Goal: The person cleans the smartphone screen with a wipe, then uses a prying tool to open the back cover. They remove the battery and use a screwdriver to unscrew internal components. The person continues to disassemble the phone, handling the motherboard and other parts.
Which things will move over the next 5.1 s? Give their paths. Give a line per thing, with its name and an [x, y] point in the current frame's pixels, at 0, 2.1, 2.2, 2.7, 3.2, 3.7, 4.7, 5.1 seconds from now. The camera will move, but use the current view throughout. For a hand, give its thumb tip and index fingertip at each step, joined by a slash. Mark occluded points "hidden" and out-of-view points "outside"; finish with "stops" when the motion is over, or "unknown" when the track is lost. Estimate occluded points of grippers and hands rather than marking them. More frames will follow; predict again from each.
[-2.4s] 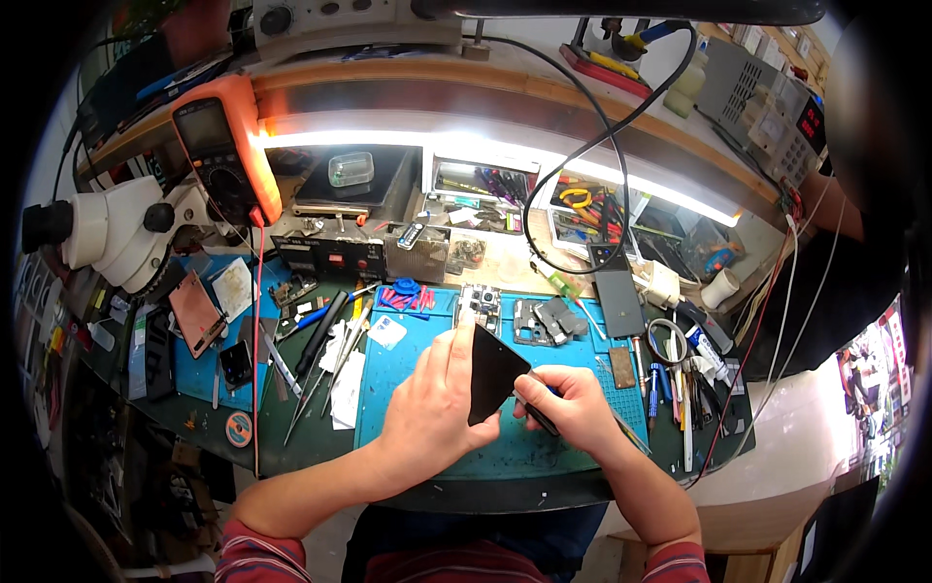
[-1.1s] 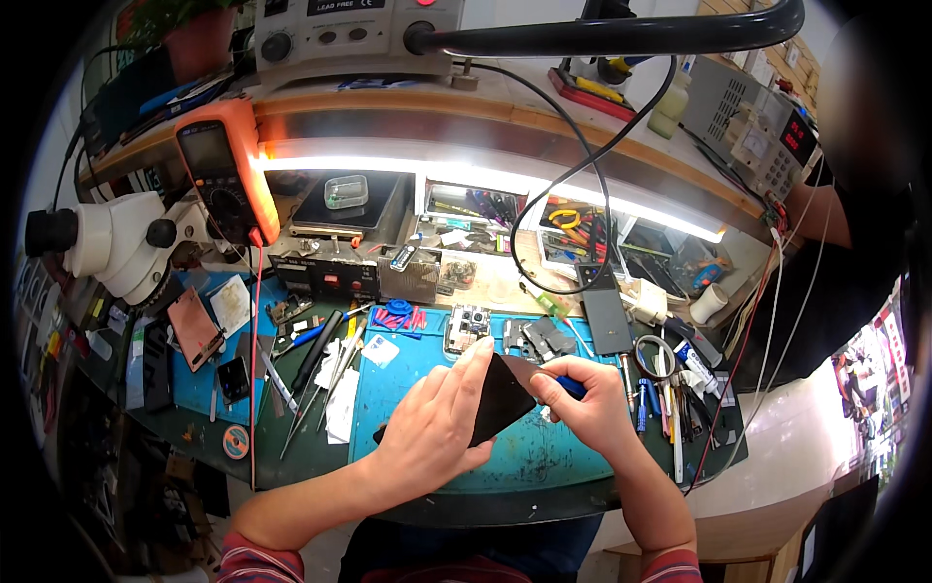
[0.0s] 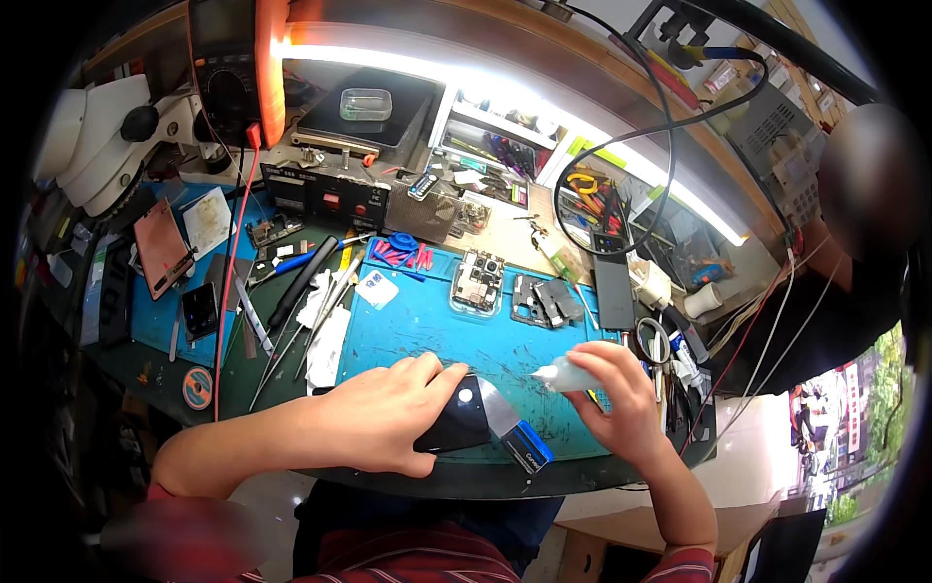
black smartphone: [437, 417] [436, 396] [436, 395] [432, 399] [441, 403] [451, 385] [399, 349] [399, 361]
metal prying card with blue and black handle: [514, 433] [530, 416] [534, 415] [545, 411] [553, 386] [573, 364] [531, 402] [529, 417]
small translucent squeeze bottle: [569, 376] hidden hidden hidden hidden hidden [556, 247] [556, 247]
left hand: [425, 458]/[456, 368] [450, 437]/[476, 349] [449, 436]/[477, 349] [449, 440]/[486, 357] [451, 420]/[504, 364] [467, 399]/[526, 355] [367, 307]/[381, 271] [387, 335]/[381, 268]
right hand: [571, 392]/[574, 354] [515, 388]/[508, 381] [516, 390]/[508, 382] [520, 382]/[518, 382] [537, 387]/[538, 386] [558, 381]/[568, 355] [461, 419]/[453, 390] [480, 418]/[466, 408]

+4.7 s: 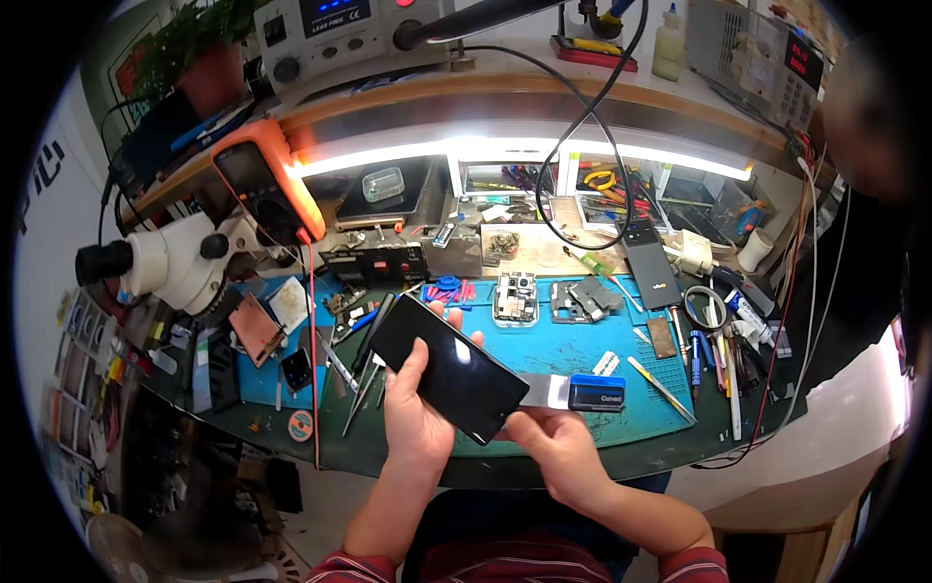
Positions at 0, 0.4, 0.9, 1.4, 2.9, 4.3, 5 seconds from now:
black smartphone: [449, 369] [447, 377] [460, 390] [415, 354] [457, 379] [465, 379] [476, 395]
metal prying card with blue and black handle: [574, 392] [573, 406] [563, 411] [504, 349] [531, 392] [542, 419] [534, 415]
small translucent squeeze bottle: [550, 254] [550, 254] [550, 254] hidden [539, 388] [539, 251] [539, 251]
left hand: [413, 341]/[422, 312] [431, 357]/[419, 309] [450, 368]/[453, 321] [381, 313]/[406, 282] [402, 332]/[448, 307] [456, 340]/[448, 306] [468, 358]/[460, 324]
right hand: [505, 416]/[503, 395] [523, 412]/[516, 408] [516, 436]/[508, 413] [589, 274]/[594, 272] [578, 404]/[556, 368] [520, 416]/[524, 423] [514, 407]/[518, 416]

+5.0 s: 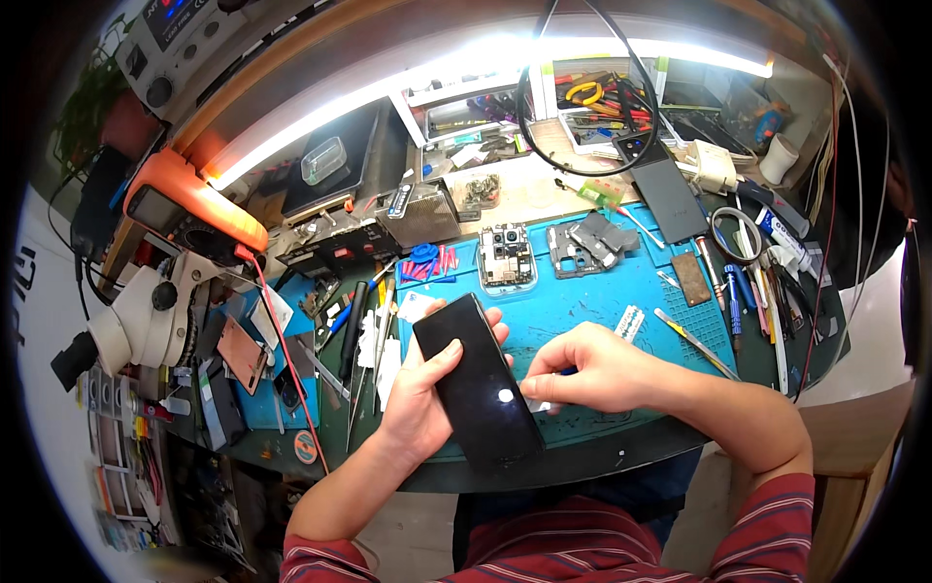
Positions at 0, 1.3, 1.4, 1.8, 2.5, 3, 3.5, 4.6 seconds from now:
black smartphone: [479, 383] [480, 413] [479, 414] [461, 382] [485, 390] [484, 390] [473, 383] [471, 380]
metal prying card with blue and black handle: [550, 396] [548, 412] [555, 410] [538, 333] [548, 349] [549, 345] [550, 323] [549, 315]
small translucent squeeze bottle: [530, 189] [530, 189] [530, 189] [540, 170] [547, 367] [559, 367] [551, 176] [519, 190]
left hand: [459, 344]/[446, 300] [477, 368]/[481, 323] [472, 368]/[478, 322] [405, 317]/[449, 294] [421, 316]/[452, 301] [419, 314]/[467, 302] [414, 323]/[459, 294] [445, 342]/[423, 302]
right hand: [524, 392]/[532, 398] [535, 409]/[540, 415] [540, 381]/[551, 381] [529, 188]/[549, 151] [603, 363]/[561, 334] [596, 365]/[571, 323] [547, 186]/[561, 146] [510, 356]/[508, 355]

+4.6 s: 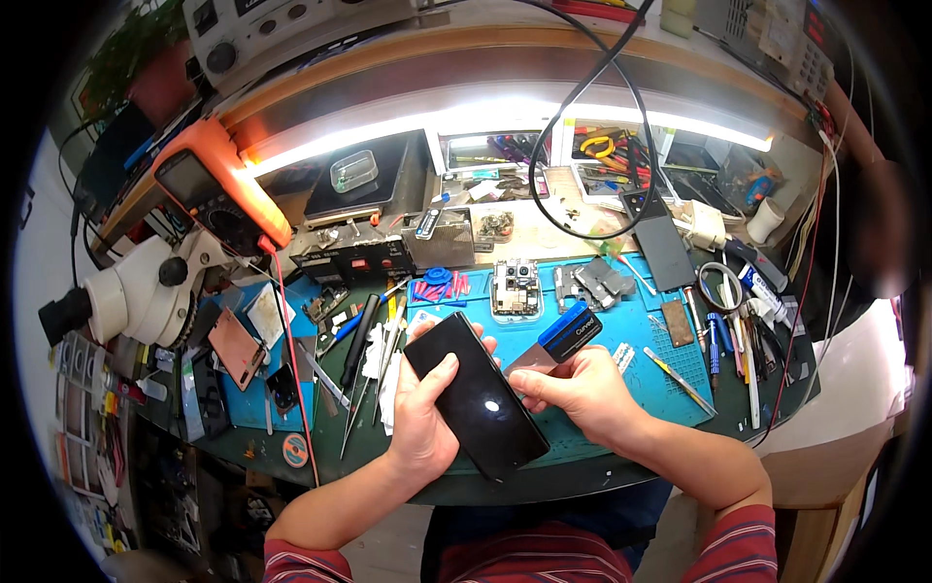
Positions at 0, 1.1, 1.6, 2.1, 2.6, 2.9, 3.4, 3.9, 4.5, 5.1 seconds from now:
black smartphone: [476, 398] [491, 405] [495, 411] [498, 414] [494, 410] [493, 409] [495, 413] [497, 420] [508, 416] [509, 425]
metal prying card with blue and black handle: [555, 344] [555, 329] [555, 328] [556, 323] [562, 327] [571, 329] [579, 332] [568, 321] [584, 316] [576, 311]
left hand: [457, 359]/[437, 321] [477, 367]/[464, 329] [489, 375]/[479, 335] [490, 374]/[481, 332] [480, 373]/[465, 333] [479, 374]/[463, 330] [487, 378]/[474, 333] [495, 386]/[486, 342] [501, 379]/[491, 339] [503, 382]/[504, 341]
right hand: [517, 378]/[512, 377] [521, 367]/[516, 378] [524, 365]/[521, 372] [526, 358]/[527, 370] [527, 358]/[524, 362] [527, 368]/[523, 364] [532, 362]/[526, 358] [531, 360]/[533, 354] [542, 345]/[546, 340] [545, 347]/[544, 343]

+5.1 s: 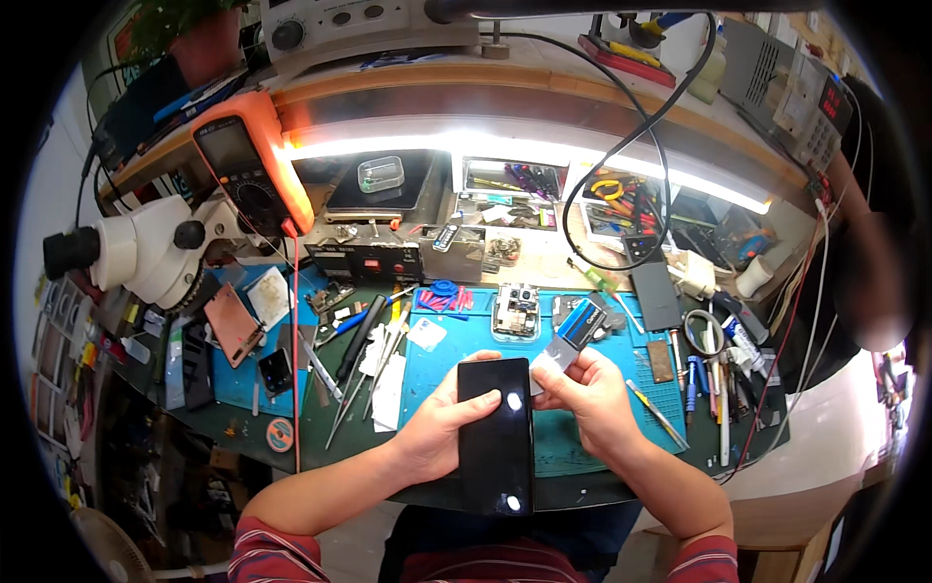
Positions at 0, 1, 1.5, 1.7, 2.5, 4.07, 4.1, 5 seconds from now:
black smartphone: [495, 436] [478, 445] [491, 445] [491, 445] [467, 445] [449, 405] [447, 401] [463, 356]
metal prying card with blue and black handle: [571, 338] [528, 338] [545, 339] [542, 342] [521, 331] [539, 375] [540, 366] [544, 375]
small translucent squeeze bottle: [542, 258] [614, 366] [545, 366] [543, 373] [562, 252] [546, 261] stops
left hand: [496, 394]/[499, 358] [424, 379]/[469, 361] [437, 379]/[488, 365] [437, 379]/[488, 365] [424, 385]/[471, 374] [424, 328]/[468, 334] [410, 314]/[457, 318] [467, 390]/[396, 268]
right hand: [539, 367]/[537, 364] [607, 379]/[616, 335] [569, 377]/[541, 351] [570, 381]/[542, 359] [576, 267]/[586, 226] [556, 386]/[564, 379] [555, 372]/[565, 362] [478, 436]/[474, 346]

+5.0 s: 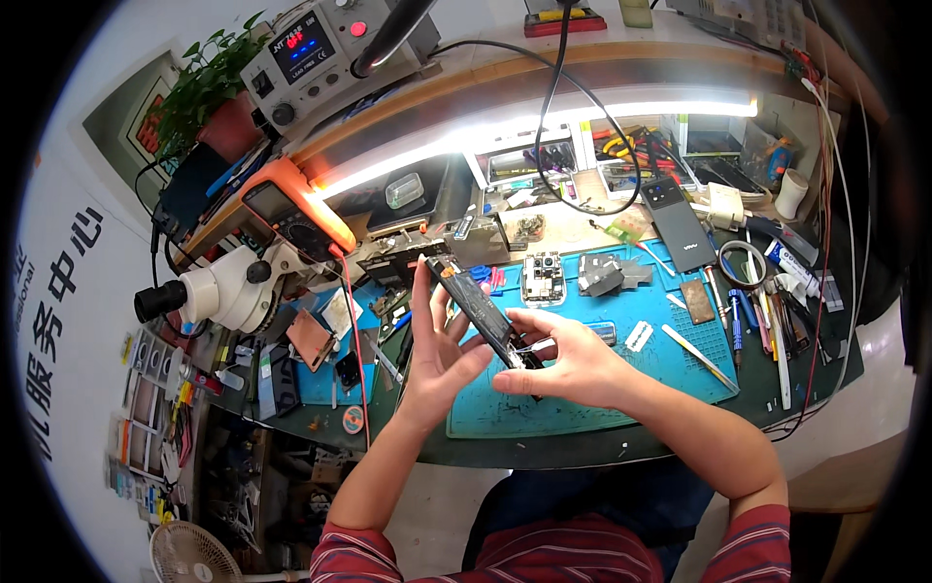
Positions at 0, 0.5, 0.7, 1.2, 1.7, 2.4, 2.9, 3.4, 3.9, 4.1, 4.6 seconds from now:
black smartphone: [482, 321] [489, 320] [487, 318] [489, 321] [486, 334] [479, 346] [480, 348] [482, 366] [513, 434] [538, 417] [520, 407]
left hand: [486, 348]/[415, 260] [491, 351]/[428, 259] [489, 355]/[427, 259] [486, 365]/[445, 275] [490, 378]/[445, 277] [477, 387]/[420, 278] [478, 392]/[414, 283] [460, 355]/[447, 282] [541, 416]/[551, 394] [558, 404]/[562, 385] [558, 410]/[572, 384]
right hand: [495, 386]/[503, 315] [498, 393]/[507, 314] [496, 395]/[506, 316] [497, 389]/[519, 312] [505, 400]/[519, 308] [523, 392]/[520, 306] [524, 392]/[518, 309] [501, 442]/[521, 342] [616, 327]/[606, 306] [631, 336]/[626, 317] [592, 391]/[593, 378]

